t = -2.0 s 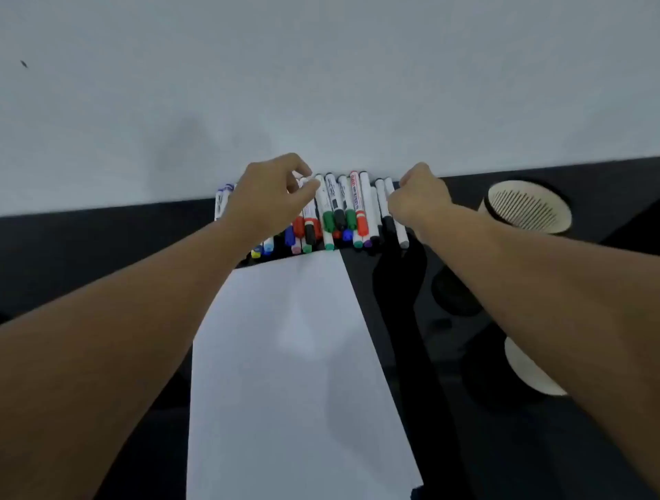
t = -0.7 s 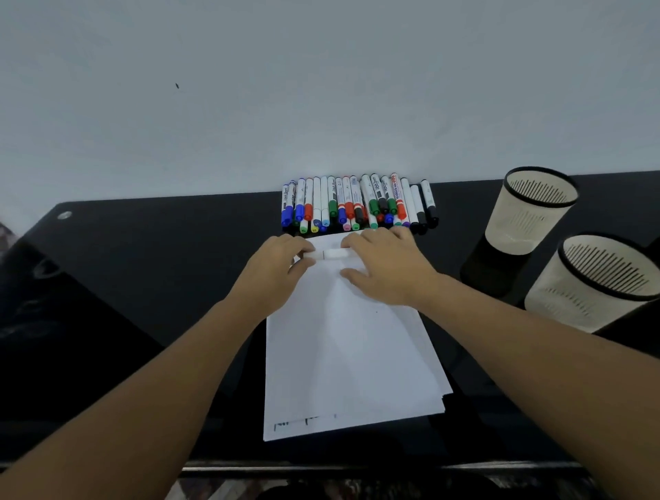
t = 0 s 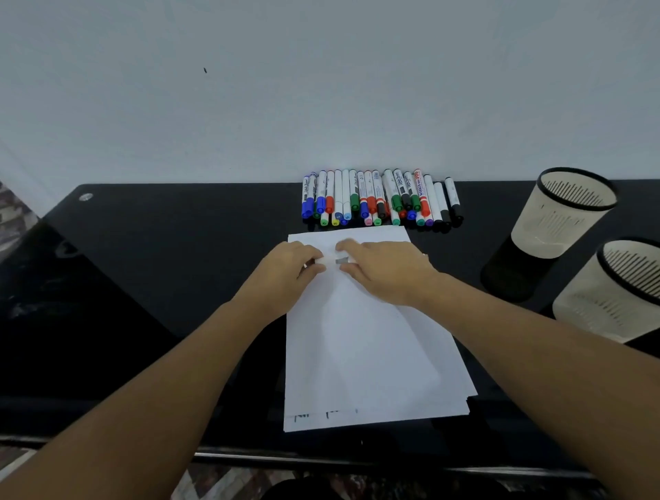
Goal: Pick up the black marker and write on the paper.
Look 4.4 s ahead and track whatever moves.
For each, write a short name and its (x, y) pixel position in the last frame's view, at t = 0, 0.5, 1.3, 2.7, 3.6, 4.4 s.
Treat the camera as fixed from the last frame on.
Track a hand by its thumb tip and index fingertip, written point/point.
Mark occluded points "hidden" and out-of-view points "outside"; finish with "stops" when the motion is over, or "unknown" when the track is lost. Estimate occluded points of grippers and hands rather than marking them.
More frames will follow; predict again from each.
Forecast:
white marker with grey end: (343, 260) (347, 270) (331, 223) (330, 231) (332, 230) (342, 227)
white marker cap: (317, 262) (302, 263) (281, 264) (276, 268) stops
left hand: (319, 261)/(320, 251) (294, 264)/(297, 251) (290, 261)/(286, 247) stops
right hand: (343, 259)/(340, 245) (357, 267)/(335, 255) (304, 225)/(304, 235) (309, 232)/(307, 238) (311, 234)/(309, 236) (319, 228)/(314, 231)

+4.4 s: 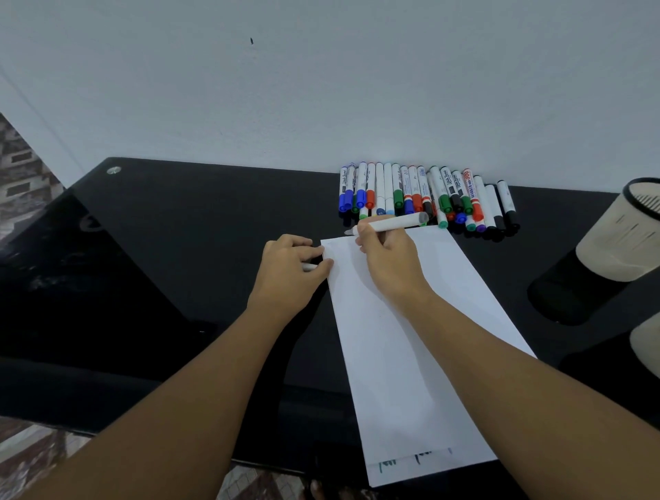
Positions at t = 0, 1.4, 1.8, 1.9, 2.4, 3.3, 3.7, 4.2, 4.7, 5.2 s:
white marker with grey end: (389, 224) (377, 226) (377, 227) (377, 226) (369, 222) (418, 279) (433, 296) (478, 294) (518, 269) (538, 285)
white marker cap: (309, 267) (310, 266) (309, 266) (309, 266) (307, 265) (363, 271) (400, 291) (455, 271) (503, 253) (524, 275)
left hand: (327, 254)/(320, 240) (327, 254)/(320, 240) (327, 254)/(320, 240) (327, 254)/(320, 240) (307, 268)/(315, 261) (368, 280)/(371, 263) (408, 302)/(402, 253) (370, 300)/(348, 259) (368, 302)/(346, 260) (374, 304)/(348, 260)
right hand: (362, 222)/(358, 225) (353, 227)/(348, 231) (353, 229)/(348, 231) (354, 228)/(350, 234) (366, 237)/(360, 201) (422, 280)/(405, 265) (413, 294)/(406, 267) (455, 286)/(441, 260) (510, 273)/(513, 246) (526, 283)/(526, 256)

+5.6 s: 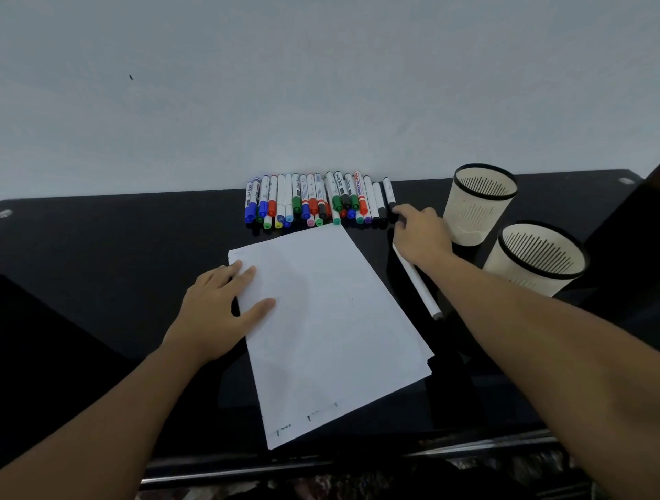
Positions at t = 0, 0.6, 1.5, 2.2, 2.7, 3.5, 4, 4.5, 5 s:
black marker with white barrel: (390, 194) (389, 192) (388, 174) (269, 274) (267, 284) (281, 268) (273, 236) stops
black marker cap: (392, 209) (395, 205) (387, 173) (259, 277) (257, 285) (224, 278) (205, 273) stops
left hand: (267, 299)/(252, 265) (268, 297)/(253, 265) (270, 296)/(255, 263) (249, 286)/(242, 261) (247, 292)/(250, 279) (220, 277)/(218, 248) (224, 278)/(228, 261) stops
right hand: (401, 219)/(397, 205) (395, 215)/(398, 214) (383, 180)/(383, 163) (263, 277)/(268, 274) (259, 283)/(267, 281) (277, 269)/(266, 257) (244, 240)/(249, 241) (246, 244)/(248, 252) (248, 245)/(253, 250)

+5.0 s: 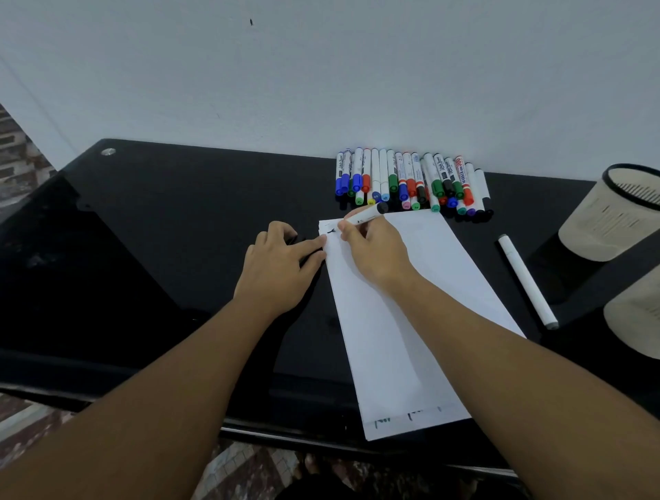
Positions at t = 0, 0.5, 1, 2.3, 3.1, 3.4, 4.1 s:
black marker with white barrel: (362, 216) (368, 216) (366, 217) (370, 216) (351, 219) (356, 228) (345, 238)
left hand: (318, 251)/(320, 233) (318, 251)/(320, 233) (317, 251)/(319, 232) (318, 249)/(321, 231) (291, 243)/(294, 234) (293, 240)/(297, 228) (304, 246)/(308, 232)
right hand: (344, 220)/(344, 225) (346, 220)/(348, 229) (345, 221)/(346, 224) (348, 219)/(350, 229) (358, 217)/(347, 195) (354, 223)/(342, 192) (352, 237)/(345, 231)

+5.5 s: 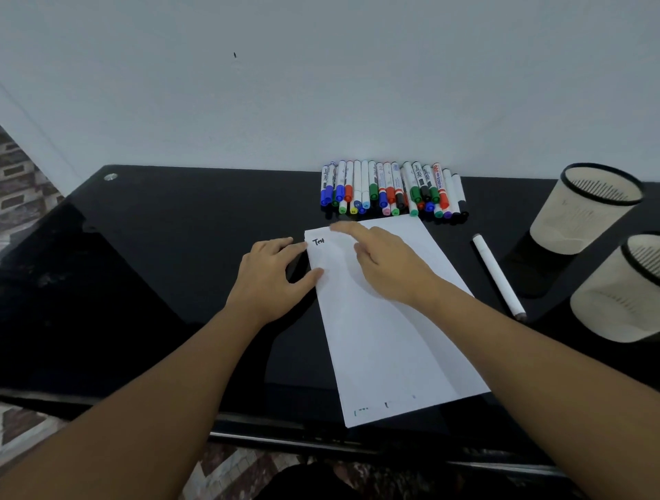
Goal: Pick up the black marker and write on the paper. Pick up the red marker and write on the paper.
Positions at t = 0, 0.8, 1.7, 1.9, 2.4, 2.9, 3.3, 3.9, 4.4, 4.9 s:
black marker with white barrel: hidden (516, 202) outside outside outside stops
black marker with white barrel: (459, 192) (459, 192) (459, 192) (459, 192) (459, 192) (462, 192) (466, 192) (486, 187) (378, 230) (341, 260)
black marker cap: (463, 207) (463, 207) (463, 207) (463, 207) hidden hidden hidden hidden (372, 229) (335, 261)
left hand: (317, 269)/(305, 243) (355, 312)/(347, 270) (360, 313)/(352, 270) (363, 314)/(353, 270) (365, 311)/(352, 268) (358, 303)/(350, 267) (359, 301)/(350, 266) (359, 301)/(349, 265) (335, 273)/(324, 243) (324, 272)/(325, 251)
right hand: (358, 241)/(332, 222) (504, 222)/(512, 221) outside outside (479, 228)/(474, 224) (469, 217)/(464, 206) (468, 217)/(471, 215) (495, 192)/(500, 187) (373, 233)/(369, 217) (338, 261)/(342, 260)

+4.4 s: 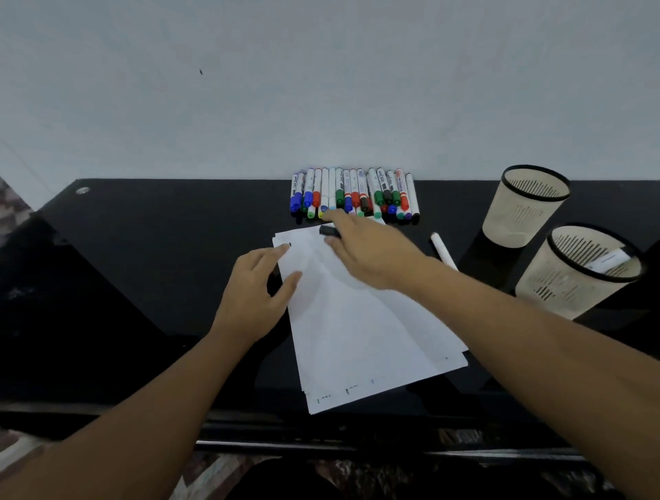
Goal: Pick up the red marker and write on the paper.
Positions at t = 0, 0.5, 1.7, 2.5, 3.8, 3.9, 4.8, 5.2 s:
black marker with white barrel: (337, 232) (303, 262) (299, 246) (311, 237) (313, 237) stops
black marker cap: (329, 231) (299, 263) (255, 255) stops
left hand: (297, 274)/(286, 246) (287, 273)/(288, 254) (263, 264)/(274, 253) stops
right hand: (328, 235)/(326, 220) (299, 262)/(304, 262) (300, 244)/(301, 241) (290, 242)/(296, 240) (294, 242)/(297, 249) (295, 242)/(297, 249) stops

